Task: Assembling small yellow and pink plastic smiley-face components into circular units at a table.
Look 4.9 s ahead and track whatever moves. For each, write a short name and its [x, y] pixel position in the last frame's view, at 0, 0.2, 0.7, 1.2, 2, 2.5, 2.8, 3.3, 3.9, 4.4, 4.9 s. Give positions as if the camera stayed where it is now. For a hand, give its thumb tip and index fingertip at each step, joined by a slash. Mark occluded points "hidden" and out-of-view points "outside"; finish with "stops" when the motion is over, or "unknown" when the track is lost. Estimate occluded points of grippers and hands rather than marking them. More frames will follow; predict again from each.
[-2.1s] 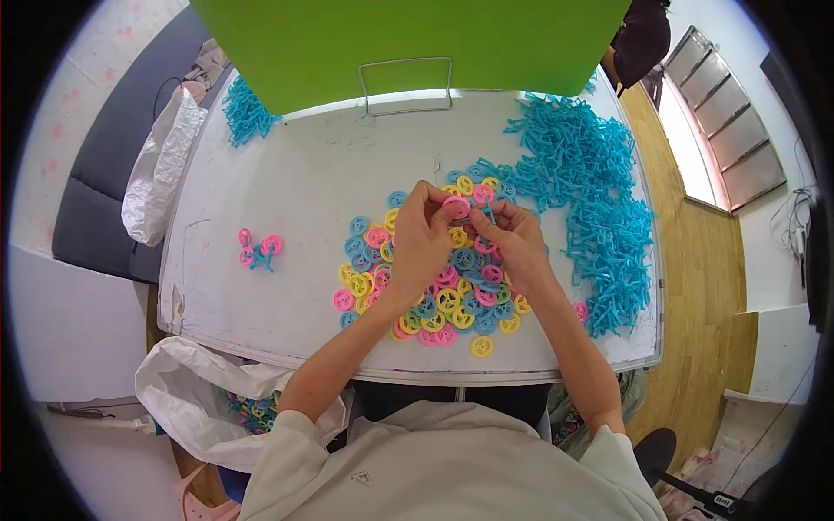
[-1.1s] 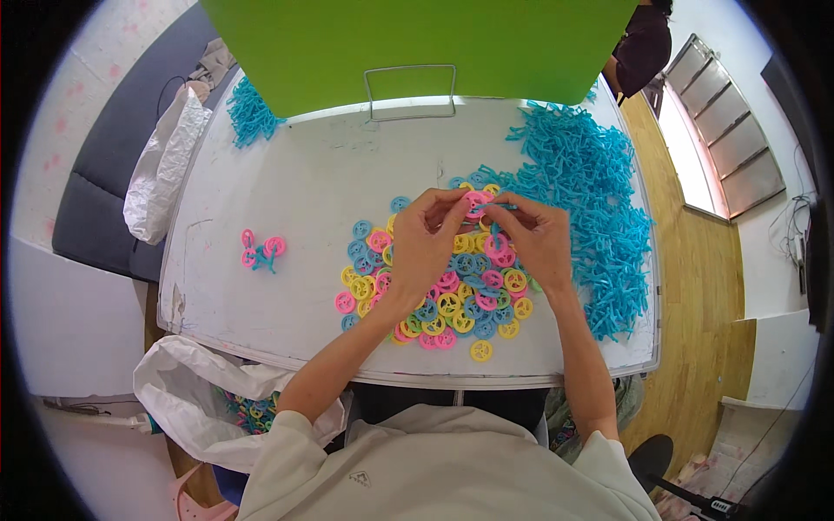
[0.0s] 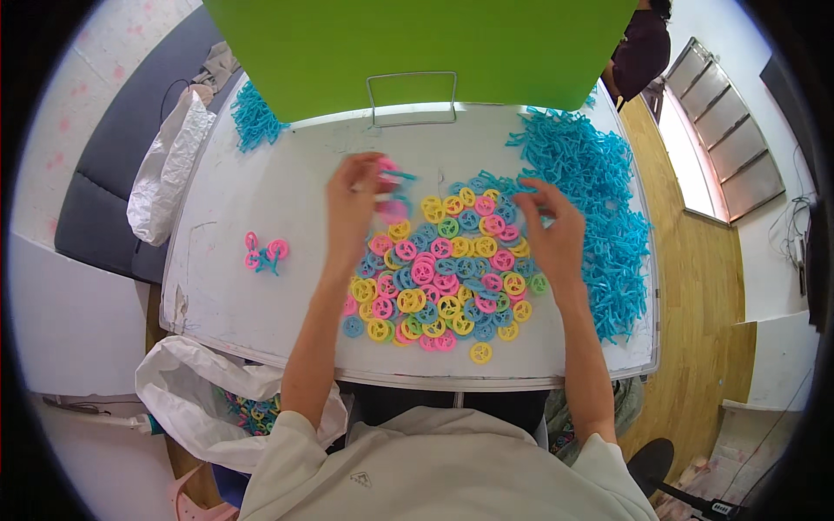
teal toy bicycle with pink wheels: [392, 186] [291, 193] [277, 236] stops
teal plastic bicycle frame: hidden hidden hidden [534, 187] [498, 204] [494, 215] [486, 225] [482, 225] [487, 208] [496, 216] [494, 220]
blue plastic wheel: [402, 209] [402, 209] [402, 210] [428, 191] [443, 194] [457, 205] [460, 212] [455, 213] [467, 208] stops
left hand: [372, 166]/[380, 162] [285, 187]/[290, 180] [403, 208]/[400, 194] [433, 200]/[430, 187] [446, 198]/[446, 192] [456, 209]/[453, 203] [463, 215]/[462, 209] [455, 217]/[462, 207] [457, 205]/[467, 198] [461, 207]/[466, 203] [460, 209]/[460, 201]
right hand: [518, 205]/[521, 184] [532, 213]/[533, 188] [527, 204]/[528, 190] [533, 194]/[537, 182] [494, 216]/[501, 199] [491, 221]/[495, 206] [488, 228]/[487, 215] [483, 232]/[481, 221] [481, 219]/[487, 198] [483, 216]/[487, 206] [482, 215]/[487, 210]

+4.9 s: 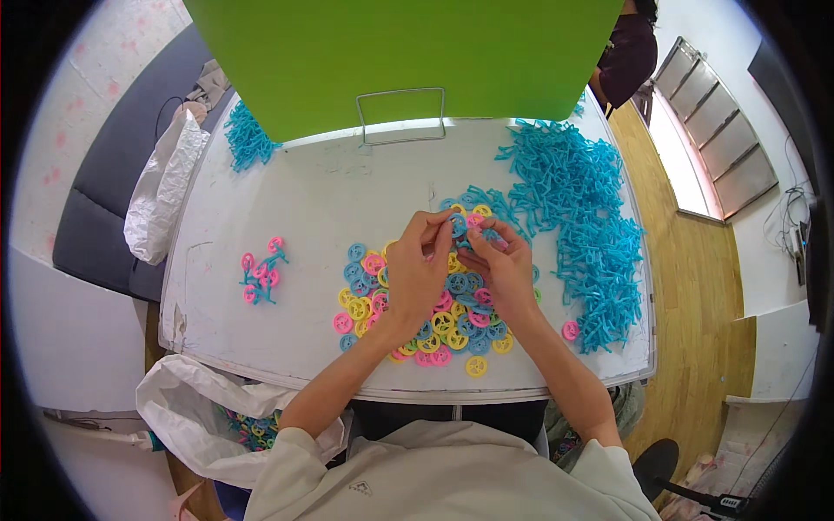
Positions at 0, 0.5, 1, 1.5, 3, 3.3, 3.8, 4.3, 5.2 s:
teal plastic bicycle frame: [485, 234] [489, 222] [484, 218] [500, 225] [485, 235] [479, 226] [481, 233] [426, 209] [288, 250]
blue plastic wheel: [457, 225] [460, 223] [473, 240] [500, 251] hidden hidden [472, 265] [386, 257] [272, 248]
blue plastic wheel: hidden hidden hidden hidden [456, 235] [451, 226] [462, 224] [424, 204] [301, 237]
left hand: [451, 226]/[451, 218] [448, 219]/[450, 211] [450, 224]/[453, 211] [456, 243]/[462, 231] [451, 237]/[451, 233] [450, 226]/[452, 222] [455, 224]/[460, 214] [410, 197]/[421, 192] [423, 227]/[423, 211]
right hand: [473, 231]/[478, 225] [475, 233]/[488, 217] [497, 216]/[494, 209] [500, 211]/[492, 208] [470, 241]/[472, 238] [476, 237]/[477, 220] [480, 229]/[480, 223] [505, 223]/[501, 204] [519, 228]/[519, 211]

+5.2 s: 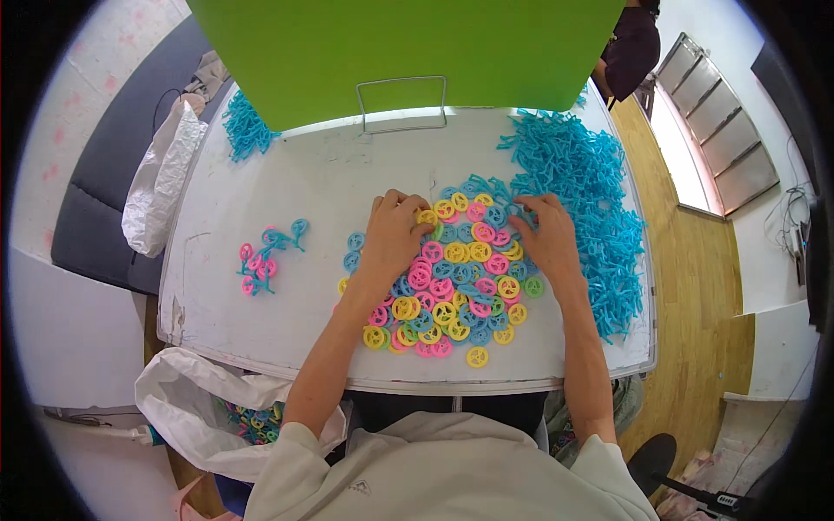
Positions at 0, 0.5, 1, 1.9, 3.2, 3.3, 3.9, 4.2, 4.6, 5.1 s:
teal plastic bicycle frame: hidden hidden [477, 243] [489, 229] [493, 227] [497, 221] [490, 217] stops
yellow plastic wheel: [427, 219] [446, 209] [460, 221] [462, 222] [454, 226] [456, 226] [463, 215] stops
left hand: [424, 216]/[424, 200] [447, 210]/[454, 196] [458, 220]/[465, 215] [466, 220]/[474, 213] [449, 225]/[450, 219] [448, 224]/[452, 218] [455, 213]/[461, 200] [456, 214]/[462, 202] [455, 212]/[460, 203] [452, 214]/[454, 204]
right hand: [521, 218]/[521, 201] [513, 209]/[514, 199] [480, 242]/[472, 243] [497, 214]/[479, 217] [473, 230]/[472, 222] [473, 226]/[472, 217] [479, 225]/[489, 197] [476, 223]/[486, 204] [478, 217]/[487, 204] [477, 221]/[494, 204]

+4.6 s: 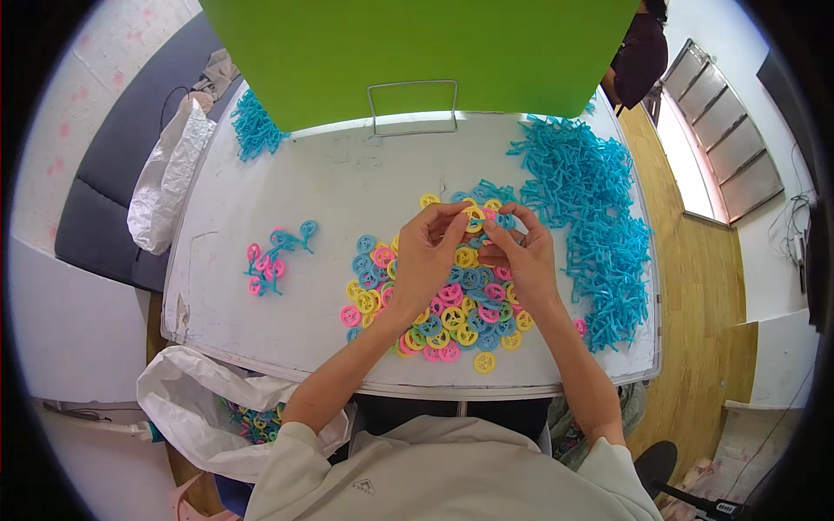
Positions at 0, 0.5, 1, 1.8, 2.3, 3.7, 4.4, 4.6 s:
teal plastic bicycle frame: [499, 224] [498, 226] [514, 213] [501, 225] [494, 232] [392, 193] [322, 232] [322, 232]
yellow plastic wheel: [473, 219] [470, 219] [495, 227] hidden hidden hidden [317, 251] [317, 251]
yellow plastic wheel: hidden hidden hidden [463, 227] [461, 230] [378, 180] [314, 218] [314, 218]
left hand: [465, 217]/[470, 208] [462, 219]/[464, 209] [440, 209]/[442, 193] [462, 220]/[461, 221] [458, 227]/[456, 227] [373, 178]/[378, 174] [411, 198]/[416, 184] [423, 210]/[426, 199]
right hand: [488, 223]/[497, 210] [487, 227]/[504, 210] [518, 208]/[513, 195] [488, 229]/[484, 220] [476, 237]/[476, 229] [530, 213]/[525, 200] [535, 207]/[532, 195] [539, 203]/[533, 195]

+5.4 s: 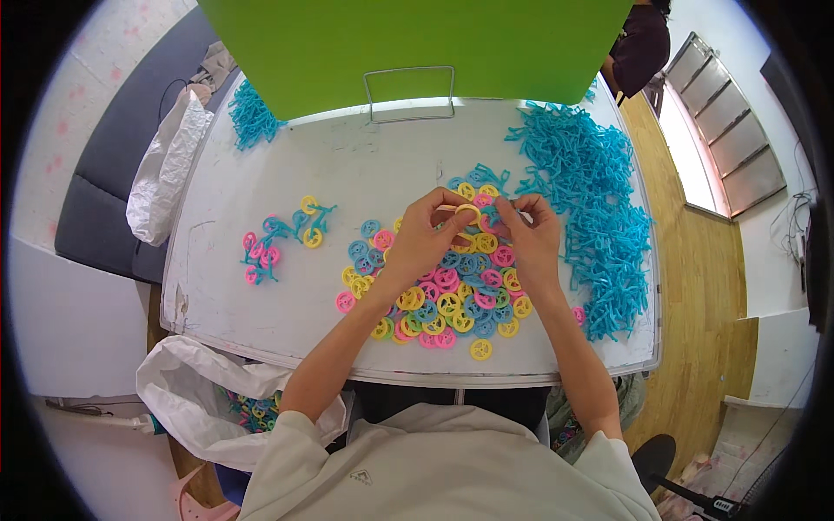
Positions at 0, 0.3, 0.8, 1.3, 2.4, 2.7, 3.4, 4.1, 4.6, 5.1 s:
teal plastic bicycle frame: [502, 212] [490, 217] [486, 221] [484, 227] [484, 230] [492, 220] [490, 227] [492, 226] [490, 231] [503, 213]
left hand: [472, 210]/[470, 209] [462, 202]/[461, 202] [463, 207]/[465, 198] [451, 216]/[460, 212] [453, 219]/[468, 208] [458, 212]/[461, 200] [448, 219]/[462, 214] [453, 221]/[460, 215] [456, 221]/[456, 218] [465, 216]/[478, 201]
right hand: [498, 203]/[509, 208] [474, 225]/[479, 201] [495, 224]/[490, 206] [496, 232]/[488, 215] [494, 234]/[484, 219] [496, 229]/[491, 212] [493, 234]/[485, 218] [491, 236]/[486, 221] [500, 238]/[485, 224] [493, 223]/[499, 202]

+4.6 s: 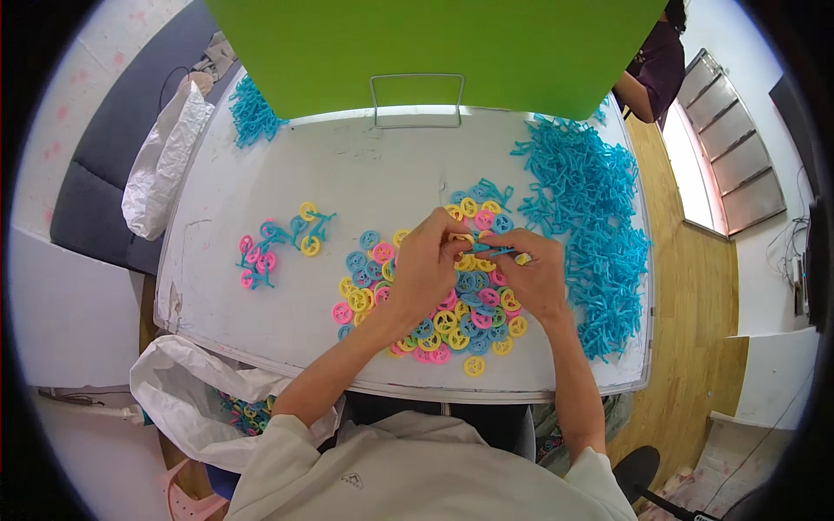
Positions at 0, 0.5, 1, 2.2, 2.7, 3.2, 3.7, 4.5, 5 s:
teal plastic bicycle frame: [490, 249] [504, 232] [499, 231] [512, 220] [526, 238] [521, 240] [503, 235] [491, 241] [486, 246]
yellow plastic wheel: [463, 241] [474, 236] [476, 230] [487, 231] [526, 264] hidden hidden hidden [481, 275]
yellow plastic wheel: hidden hidden hidden hidden [462, 258] [470, 236] [471, 232] stops
left hand: [457, 237]/[457, 235] [466, 234]/[480, 220] [467, 228]/[477, 216] [475, 238]/[483, 223] [461, 257]/[464, 241] [472, 232]/[469, 229] [469, 224]/[466, 229] [467, 226]/[465, 224] [465, 231]/[468, 223]
right hand: [499, 256]/[485, 241] [494, 242]/[501, 220] [488, 246]/[493, 219] [513, 221]/[519, 202] [536, 218]/[520, 203] [501, 236]/[497, 230] [489, 240]/[491, 233] [485, 243]/[487, 227] [485, 241]/[485, 234]

